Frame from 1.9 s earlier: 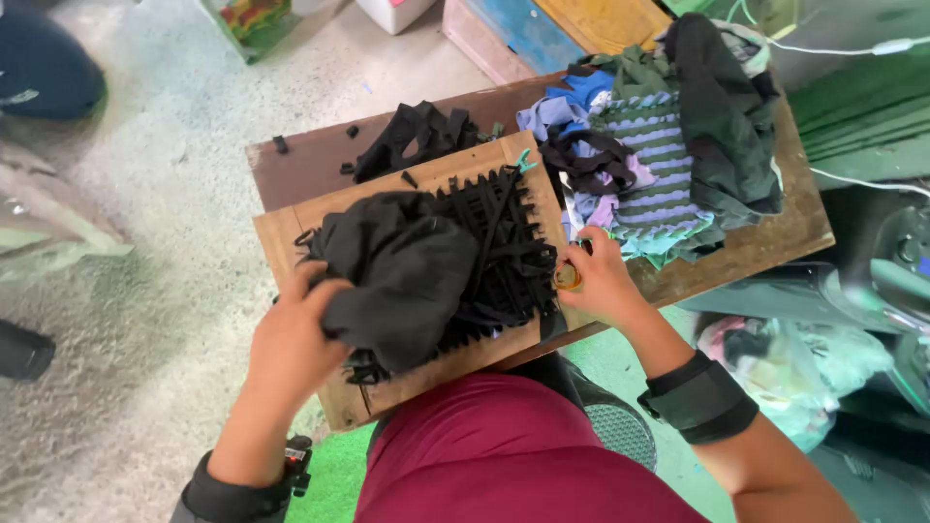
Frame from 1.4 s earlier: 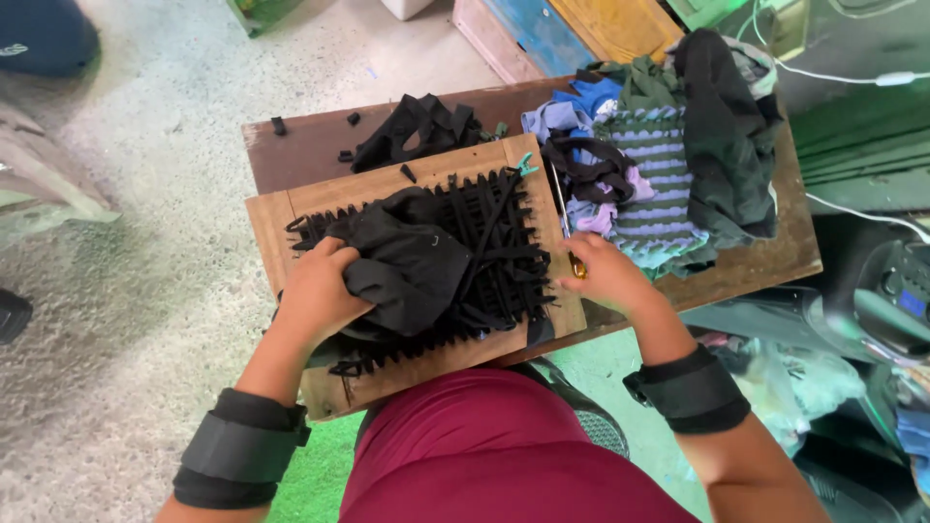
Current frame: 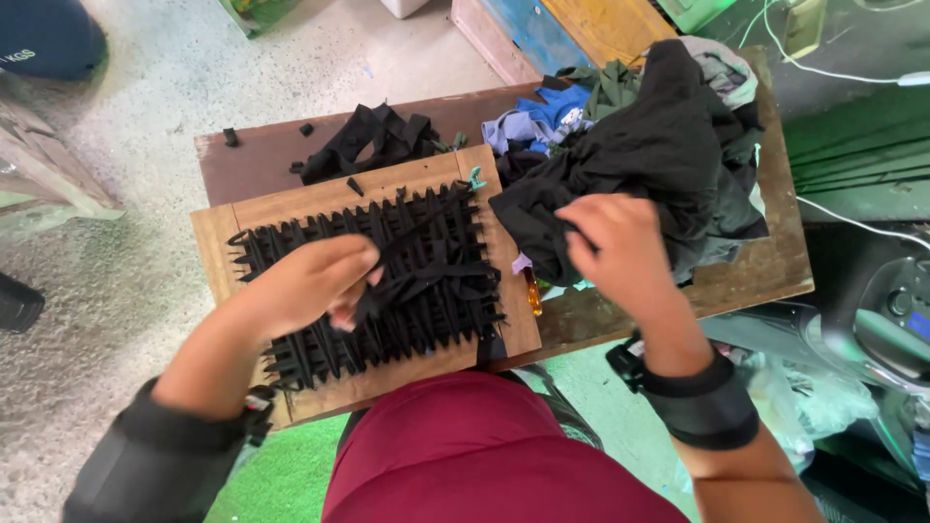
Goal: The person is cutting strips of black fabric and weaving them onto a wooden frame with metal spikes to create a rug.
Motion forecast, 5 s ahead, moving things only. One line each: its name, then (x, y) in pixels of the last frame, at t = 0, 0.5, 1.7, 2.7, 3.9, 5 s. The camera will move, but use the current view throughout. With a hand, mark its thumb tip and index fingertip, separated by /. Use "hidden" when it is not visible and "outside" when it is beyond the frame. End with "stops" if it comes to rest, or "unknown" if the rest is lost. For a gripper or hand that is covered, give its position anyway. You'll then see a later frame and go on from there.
long black fabric strip: (407, 276) (317, 283) (309, 312) (319, 287) (318, 291) (305, 287)
left hand: (373, 256)/(370, 286) (229, 324)/(260, 343) (213, 228)/(202, 241) (223, 262)/(225, 243) (225, 263)/(228, 261) (224, 243)/(222, 243)
right hand: (572, 243)/(562, 214) (436, 354)/(382, 328) (493, 288)/(491, 272) (445, 301)/(430, 280) (330, 227)/(307, 179) (280, 256)/(247, 239)

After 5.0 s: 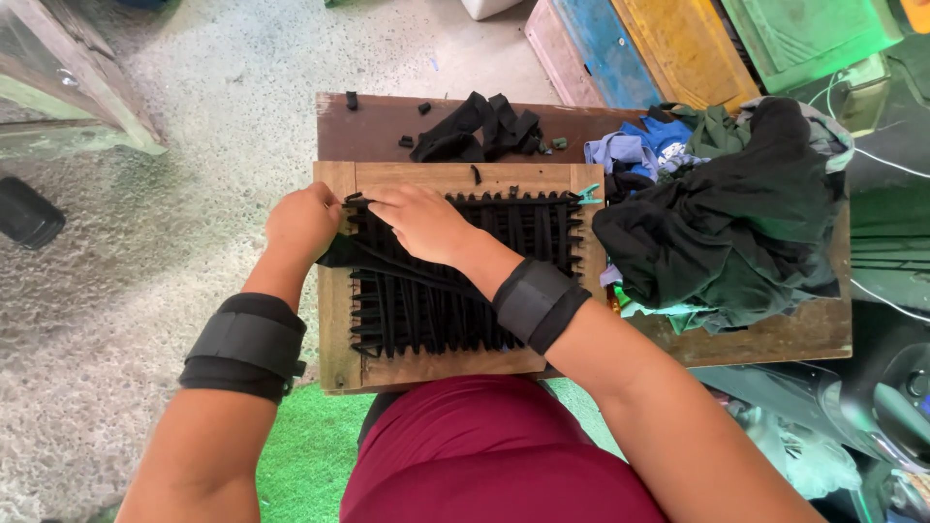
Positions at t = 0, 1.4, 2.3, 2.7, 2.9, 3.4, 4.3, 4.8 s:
long black fabric strip: (381, 261) (416, 271) (406, 276) (464, 253) (492, 249) (560, 282) stops
left hand: (334, 204)/(330, 203) (455, 302)/(447, 296) (357, 249)/(358, 212) (368, 259)/(371, 207) (371, 261)/(372, 208) (496, 263)/(507, 218) (539, 253)/(561, 228) (547, 242)/(570, 215)
right hand: (393, 229)/(368, 207) (381, 239)/(385, 239) (396, 242)/(401, 240) (510, 248)/(504, 258) (532, 260)/(539, 275) (576, 231)/(577, 237) (584, 211)/(590, 209) (584, 221)/(586, 216)

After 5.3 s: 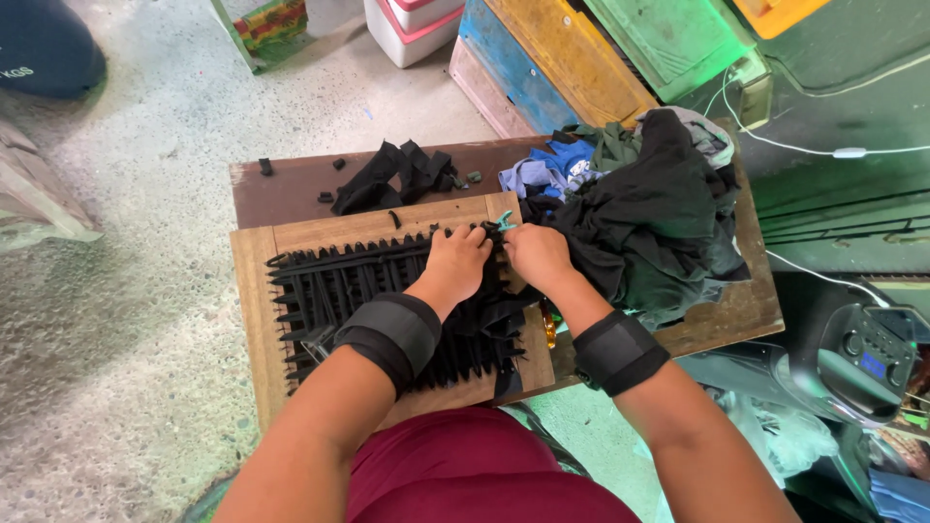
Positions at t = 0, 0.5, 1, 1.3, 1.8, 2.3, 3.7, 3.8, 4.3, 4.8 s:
long black fabric strip: (504, 298) (492, 300) (441, 301) (390, 310) (342, 321) (339, 315) (333, 305) (334, 306) (350, 292) (383, 291)
left hand: (476, 260)/(488, 240) (472, 259)/(480, 249) (454, 287)/(448, 260) (402, 292)/(400, 304) (320, 292)/(321, 305) (302, 292)/(299, 287) (263, 302)/(265, 300) (260, 300)/(263, 298) (261, 304)/(262, 301) (296, 314)/(296, 287)
right hand: (507, 246)/(512, 246) (492, 248)/(494, 251) (410, 331)/(423, 333) (332, 379)/(349, 375) (366, 345)/(381, 339) (377, 332)/(385, 328) (374, 307)/(393, 312) (374, 308)/(390, 311) (399, 287)/(414, 291) (425, 290)/(447, 297)

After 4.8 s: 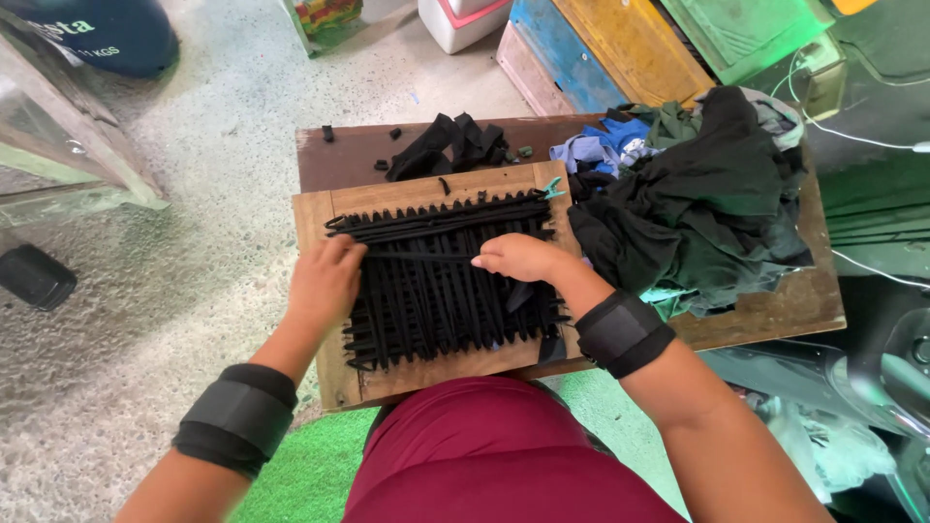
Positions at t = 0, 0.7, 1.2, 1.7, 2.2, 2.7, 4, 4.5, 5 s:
long black fabric strip: (436, 257) (512, 240) (548, 218) (550, 223) (549, 232) (546, 240) (550, 232) (550, 232) hidden
teal clothespin: (552, 189) (552, 189) (552, 189) (552, 189) (552, 189) (552, 189) (570, 223) stops
left hand: (356, 270)/(358, 244) (462, 254)/(465, 250) (534, 246)/(544, 231) (533, 246)/(550, 227) (542, 232)/(544, 229) (543, 244)/(542, 235) (537, 233)/(549, 233) stops
right hand: (476, 259)/(497, 269) (556, 231)/(567, 235) (565, 214)/(574, 217) (561, 228)/(571, 231) (560, 247)/(562, 248) (530, 256)/(543, 267) (578, 234)/(588, 221) (577, 238)/(580, 224) (575, 243)/(564, 204)

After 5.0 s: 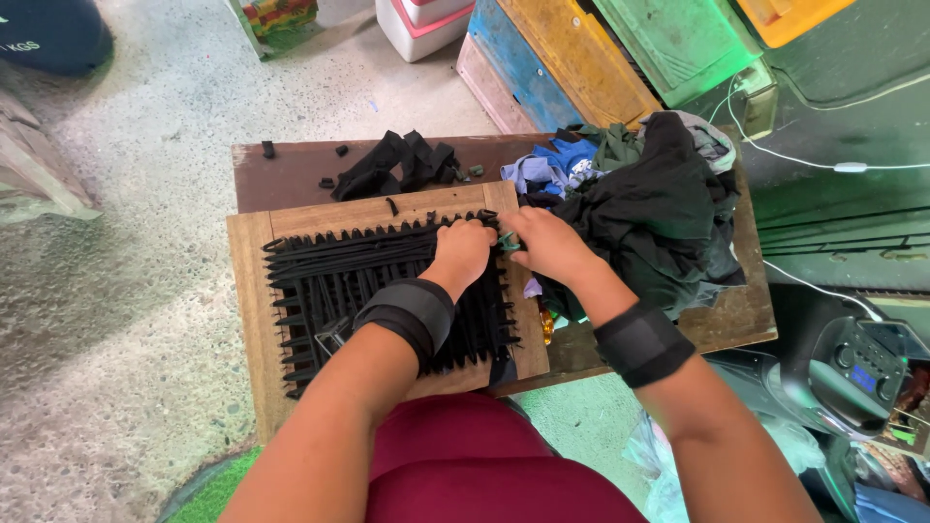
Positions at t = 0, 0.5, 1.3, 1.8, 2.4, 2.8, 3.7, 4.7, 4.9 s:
large black cloth: (636, 215) (639, 226) (666, 286) (599, 267) (330, 311) (425, 293) (403, 312) (400, 324) (415, 324)
bunch of black and purple scraps: hidden hidden hidden hidden (570, 238) (556, 230) (532, 111) (413, 179) (413, 179)
left hand: (482, 245)/(493, 243) (400, 270)/(397, 245) (644, 279)/(694, 238) (552, 295)/(560, 222) (380, 330)/(381, 260) (364, 340)/(357, 277) (410, 311)/(436, 281) (409, 361)/(439, 282) (450, 376)/(480, 312)
right hand: (515, 259)/(503, 220) (581, 279)/(615, 234) (623, 302)/(729, 228) (604, 301)/(610, 246) (539, 321)/(555, 305) (554, 273)/(575, 222) (568, 135)/(573, 94) (533, 316)/(551, 298) (540, 337)/(554, 321)

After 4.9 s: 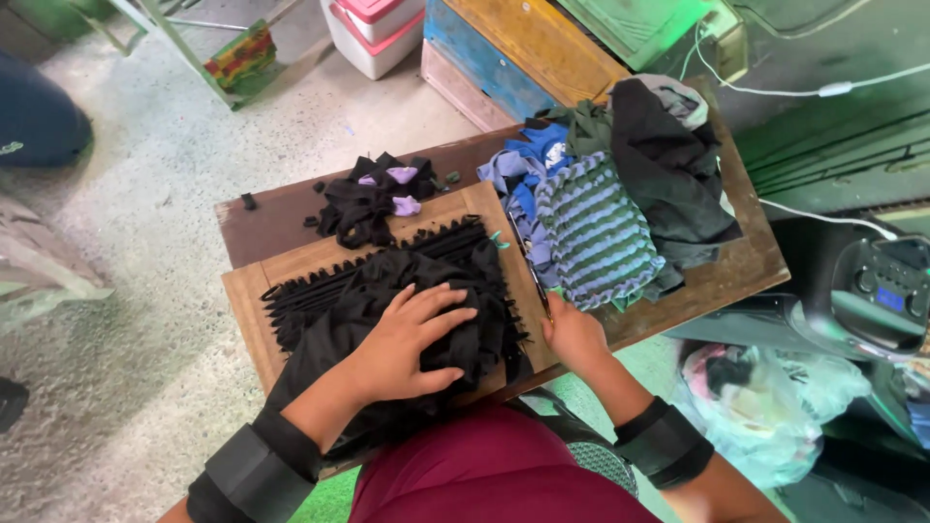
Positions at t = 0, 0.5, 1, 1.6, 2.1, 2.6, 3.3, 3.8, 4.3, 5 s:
large black cloth: (400, 337) (395, 334) (399, 360) (281, 409) (301, 415) (326, 403) (535, 281) (555, 265) (523, 338) (407, 361)
orange-handled scissors: (543, 295) (560, 286) (475, 364) (402, 378) (353, 387) (381, 374) (590, 264) (598, 245) (615, 229) (635, 211)
wooden loom frame with spikes: (392, 317) (392, 317) (392, 317) (395, 318) (397, 326) (417, 287) (602, 218) (617, 221) (652, 191) (652, 191)
left hand: (453, 379)/(468, 311) (434, 357)/(442, 304) (396, 353)/(425, 278) (235, 369)/(256, 375) (258, 378)/(274, 385) (275, 371)/(290, 365) (515, 239)/(517, 233) (512, 241)/(521, 241) (471, 311)/(481, 268) (383, 316)/(365, 271)
right hand: (542, 322)/(553, 304) (599, 303)/(591, 290) (494, 349)/(474, 323) (520, 331)/(545, 298) (509, 334)/(545, 309) (562, 320)/(599, 286) (751, 240)/(773, 222) (746, 228)/(766, 218) (609, 321)/(577, 278) (646, 228)/(654, 215)

